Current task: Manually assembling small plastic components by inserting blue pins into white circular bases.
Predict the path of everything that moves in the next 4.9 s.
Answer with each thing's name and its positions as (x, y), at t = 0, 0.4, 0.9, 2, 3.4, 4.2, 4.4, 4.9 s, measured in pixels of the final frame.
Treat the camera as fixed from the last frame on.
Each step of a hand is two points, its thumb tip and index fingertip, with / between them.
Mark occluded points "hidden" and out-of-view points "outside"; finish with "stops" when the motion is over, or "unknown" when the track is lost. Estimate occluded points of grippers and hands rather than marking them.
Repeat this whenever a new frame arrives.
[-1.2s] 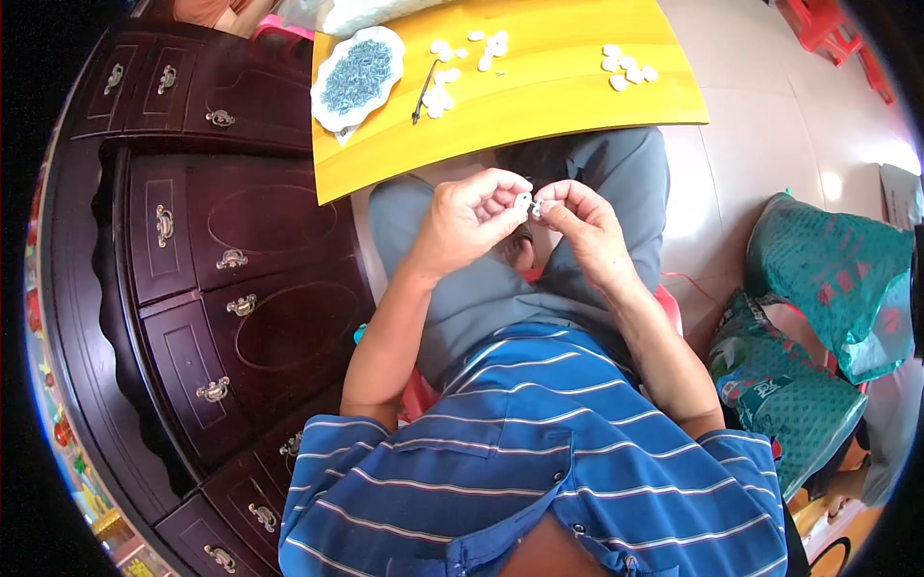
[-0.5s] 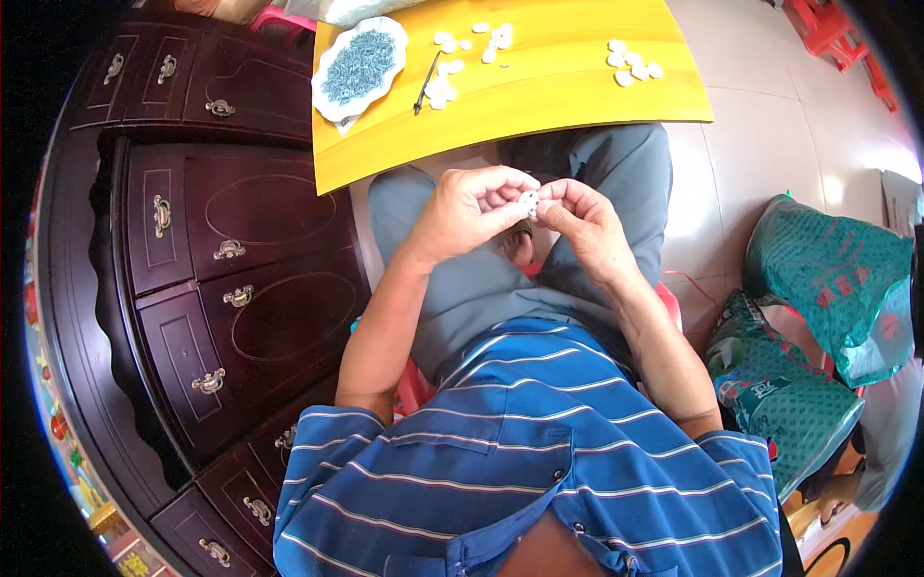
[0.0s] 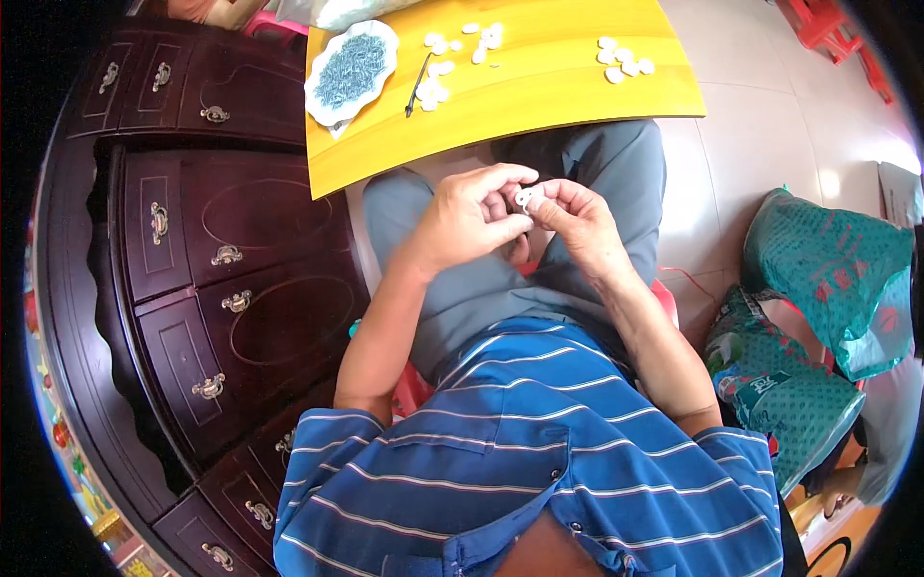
left hand: (526, 222)/(530, 182) (533, 207)/(536, 174) (536, 210)/(538, 179) (528, 204)/(531, 176) (529, 208)/(534, 183) (533, 209)/(535, 184) (532, 210)/(535, 184) (535, 203)/(538, 182)

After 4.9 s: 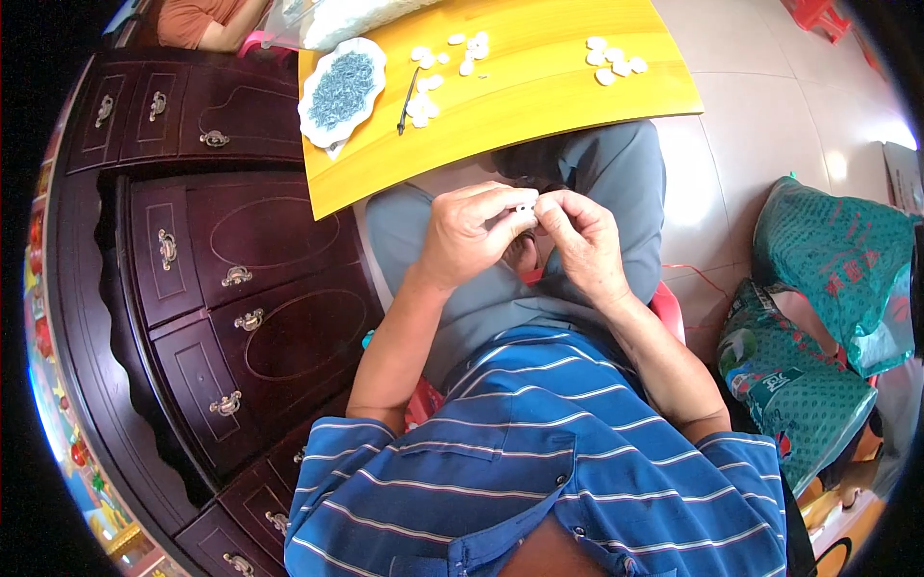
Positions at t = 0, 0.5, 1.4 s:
left hand: (530, 217)/(532, 197) (530, 215)/(532, 194) (496, 79)/(490, 65)
right hand: (540, 206)/(532, 219) (542, 204)/(533, 215) (637, 83)/(653, 103)

